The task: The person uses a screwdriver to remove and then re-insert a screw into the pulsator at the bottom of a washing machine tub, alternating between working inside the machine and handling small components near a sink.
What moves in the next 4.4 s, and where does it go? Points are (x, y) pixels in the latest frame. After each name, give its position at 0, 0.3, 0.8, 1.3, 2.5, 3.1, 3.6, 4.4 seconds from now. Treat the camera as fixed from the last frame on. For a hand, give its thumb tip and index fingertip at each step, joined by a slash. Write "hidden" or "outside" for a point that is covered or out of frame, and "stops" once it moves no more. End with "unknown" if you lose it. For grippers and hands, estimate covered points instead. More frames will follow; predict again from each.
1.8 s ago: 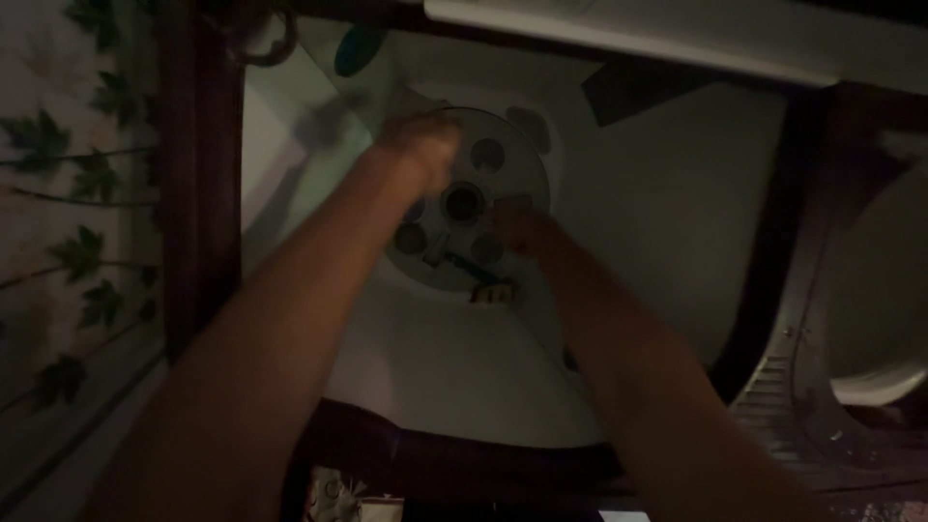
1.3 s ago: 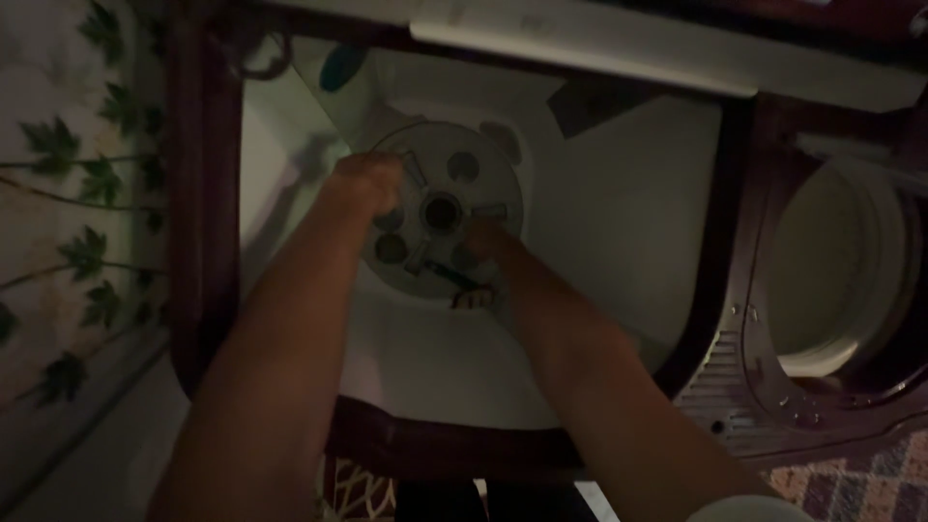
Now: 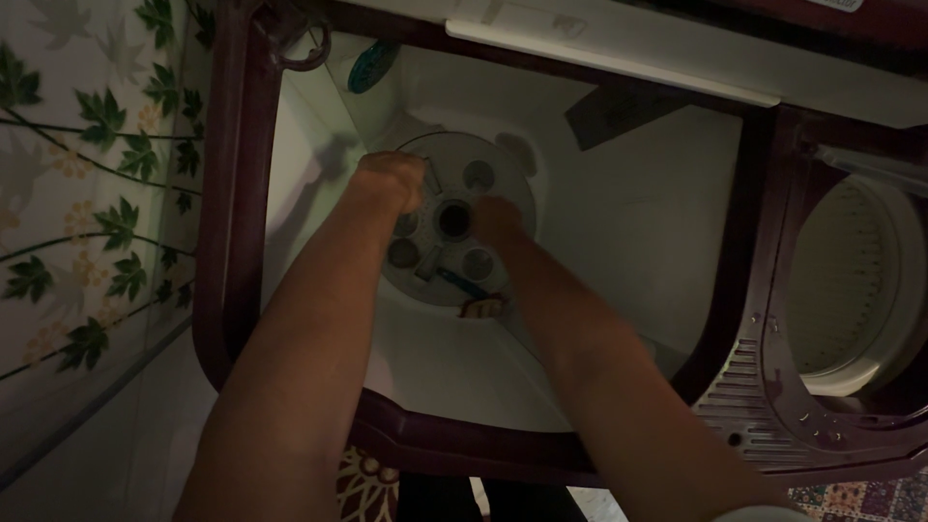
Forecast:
thin metal screwdriver shaft: hidden hidden hidden hidden (666, 382) (758, 459) (756, 493) outside
thin metal screwdriver shaft: hidden hidden hidden hidden hidden (705, 420) (694, 430) (674, 448)
left hand: (401, 196)/(399, 193) (401, 199)/(400, 196) (409, 198)/(404, 195) (413, 192)/(409, 189) (545, 390)/(543, 356) (690, 462)/(666, 422) (764, 486)/(752, 485) (669, 470)/(665, 485)
right hand: (469, 230)/(485, 226) (467, 229)/(483, 224) (467, 229)/(482, 223) (473, 227)/(488, 221) (704, 422)/(678, 395) (784, 503)/(760, 484) (790, 518)/(755, 504) outside

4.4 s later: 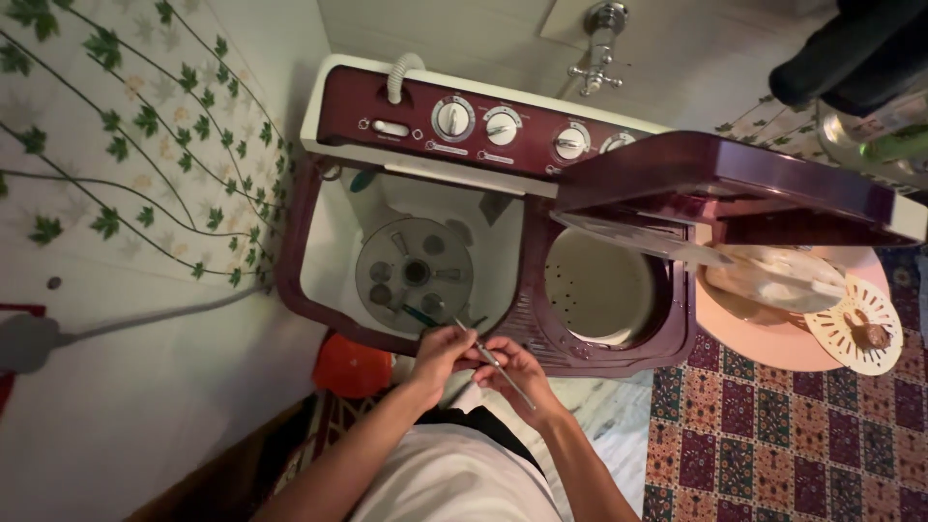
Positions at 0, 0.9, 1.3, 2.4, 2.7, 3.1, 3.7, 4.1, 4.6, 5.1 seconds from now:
green-handled screwdriver: (419, 316) (419, 316) (419, 316) (419, 316) (419, 316) (419, 316) (419, 316) (415, 308) (417, 298) (422, 259)
thin metal screwdriver shaft: (496, 364) (445, 258) (456, 260) (474, 283) (468, 287) (459, 293) hidden hidden hidden hidden
thin metal screwdriver shaft: (474, 325) hidden hidden (405, 242) (387, 259) (365, 267) (363, 257) (359, 264) (362, 256) (421, 270)
left hand: (471, 333)/(473, 344) (384, 247)/(387, 241) (392, 250)/(397, 237) (403, 229)/(411, 242) (386, 249)/(392, 248) (359, 257)/(370, 261) (359, 256)/(360, 250) (357, 265)/(356, 255) (359, 260)/(356, 253) (340, 250)/(345, 247)
right hand: (494, 368)/(488, 349) (454, 250)/(450, 253) (447, 255)/(438, 259) (476, 270)/(455, 275) (461, 277)/(447, 275) (463, 283)/(445, 285) (428, 308)/(431, 301) (424, 318)/(429, 311) (427, 317)/(429, 311) (433, 265)/(426, 257)

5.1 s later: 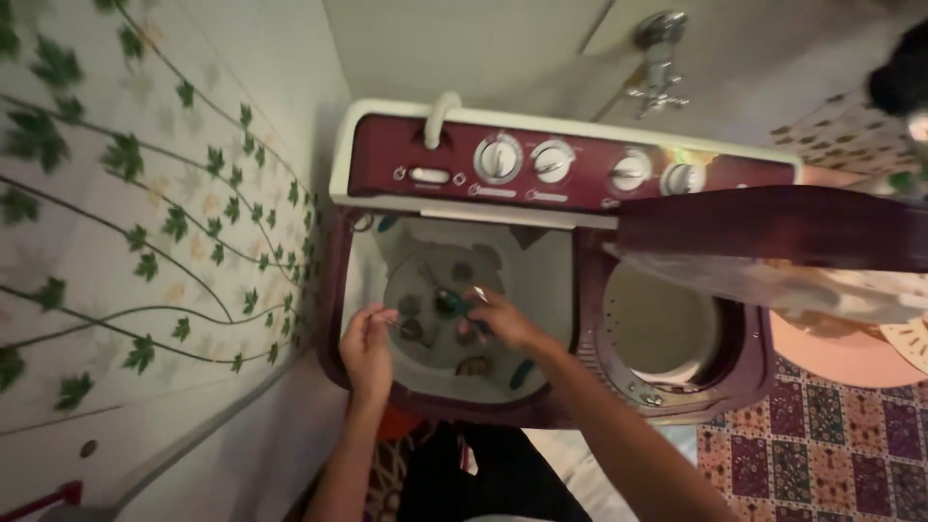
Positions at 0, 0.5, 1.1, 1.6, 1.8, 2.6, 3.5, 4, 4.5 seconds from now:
green-handled screwdriver: (461, 306) (637, 424) (856, 461) (894, 375) (927, 348) outside outside outside outside
thin metal screwdriver shaft: hidden (674, 452) hidden hidden hidden outside outside outside outside
thin metal screwdriver shaft: (467, 326) (532, 335) hidden hidden hidden hidden hidden hidden hidden
left hand: (376, 312)/(380, 306) (534, 335)/(538, 335) (857, 427)/(864, 427) outside outside outside outside outside outside
right hand: (474, 313)/(464, 302) (663, 437)/(645, 412) (900, 490)/(881, 461) outside outside outside outside outside outside

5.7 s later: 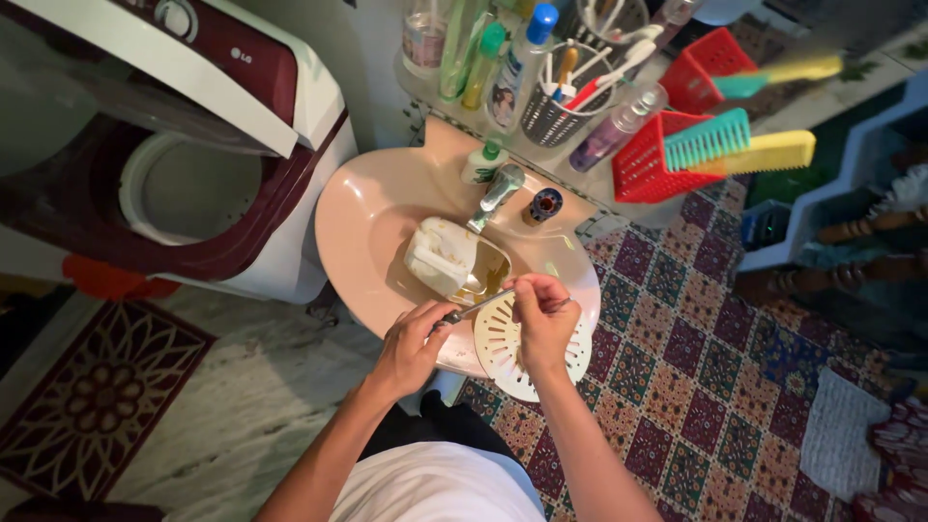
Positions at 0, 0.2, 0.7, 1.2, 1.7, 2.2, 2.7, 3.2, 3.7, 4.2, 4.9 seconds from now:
green-handled screwdriver: (450, 318) (436, 339) (405, 404) (400, 386) (451, 373) (493, 337) (502, 292) (470, 291) stops
thin metal screwdriver shaft: (558, 319) (551, 326) (515, 402) (509, 414) (562, 355) (527, 333) (539, 278) (582, 210) (557, 197) hidden hidden
left hand: (447, 330)/(455, 310) (429, 349)/(440, 332) (406, 411)/(420, 409) (419, 394)/(417, 376) (473, 359)/(478, 349) (507, 308)/(521, 313) (527, 287)/(512, 250) (490, 283)/(487, 258) stops
right hand: (521, 282)/(519, 282) (508, 305)/(506, 311) (474, 376)/(470, 377) (524, 404)/(526, 390) (559, 354)/(564, 337) (505, 342)/(504, 333) (530, 284)/(522, 283) (567, 200)/(573, 198) (548, 197)/(553, 192) (589, 196)/(577, 199) (593, 203)/(582, 208)

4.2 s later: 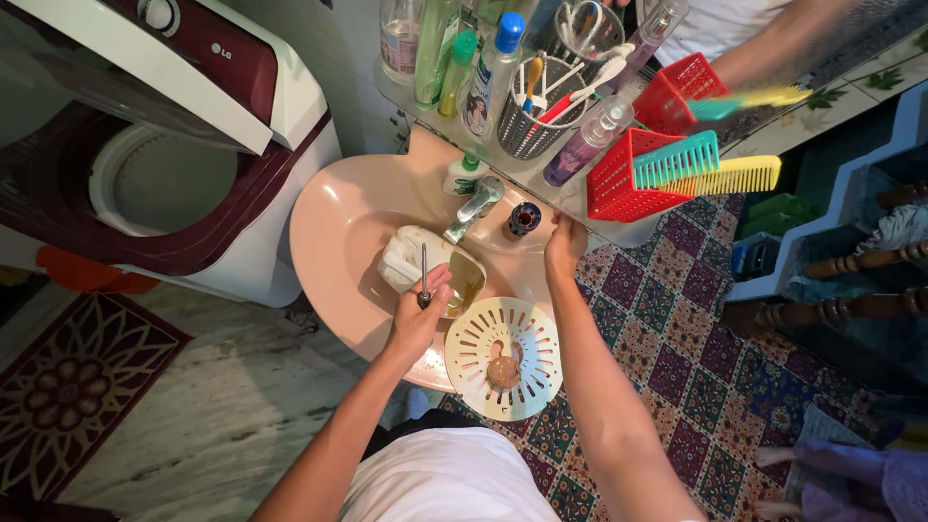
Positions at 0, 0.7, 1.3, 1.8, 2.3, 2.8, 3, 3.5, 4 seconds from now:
green-handled screwdriver: (423, 297) (429, 297) (430, 297) (439, 296) (454, 289) (455, 290) (449, 289) (424, 296) (305, 339)
left hand: (445, 288)/(445, 267) (451, 289)/(451, 269) (449, 289)/(451, 269) (460, 290)/(461, 271) (475, 282)/(478, 265) (477, 282)/(481, 265) (470, 281)/(474, 264) (443, 287)/(447, 270) (314, 314)/(316, 292)
right hand: (567, 212)/(556, 214) (568, 219)/(558, 223) (553, 211)/(560, 200) (544, 205)/(558, 186) (542, 202)/(546, 197) (542, 198)/(547, 188) (533, 203)/(537, 196) (526, 246)/(538, 226) (317, 361)/(309, 354)

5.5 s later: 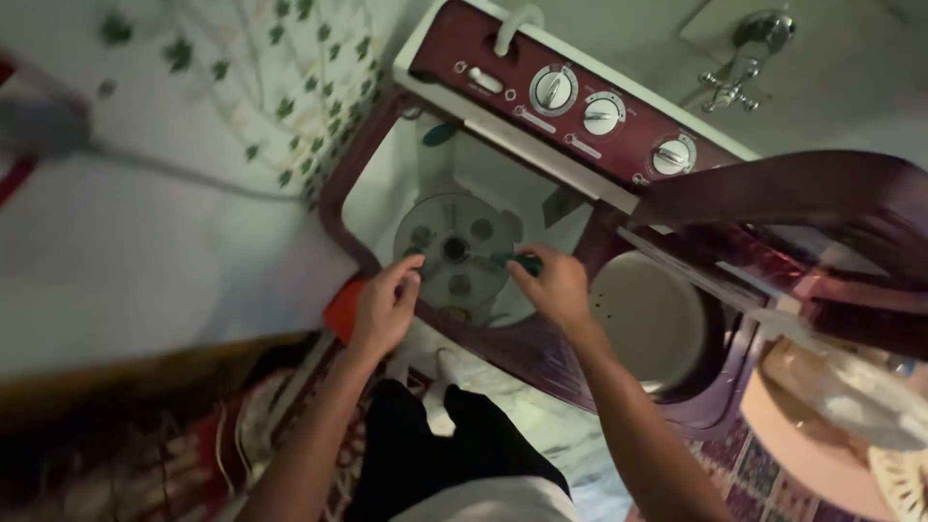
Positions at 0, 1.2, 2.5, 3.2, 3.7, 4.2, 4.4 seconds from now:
green-handled screwdriver: (522, 262) (474, 246) (473, 237) (465, 244) hidden hidden hidden
left hand: (418, 275)/(419, 252) (453, 199)/(452, 199) (452, 203)/(448, 204) (453, 204)/(450, 206) (454, 210)/(454, 208) (453, 199)/(453, 197) (461, 193)/(458, 190)
right hand: (510, 265)/(522, 250) (469, 251)/(473, 244) (466, 245)/(474, 240) (461, 245)/(462, 239) (452, 242)/(455, 236) (455, 224)/(459, 221) (457, 227)/(460, 226)

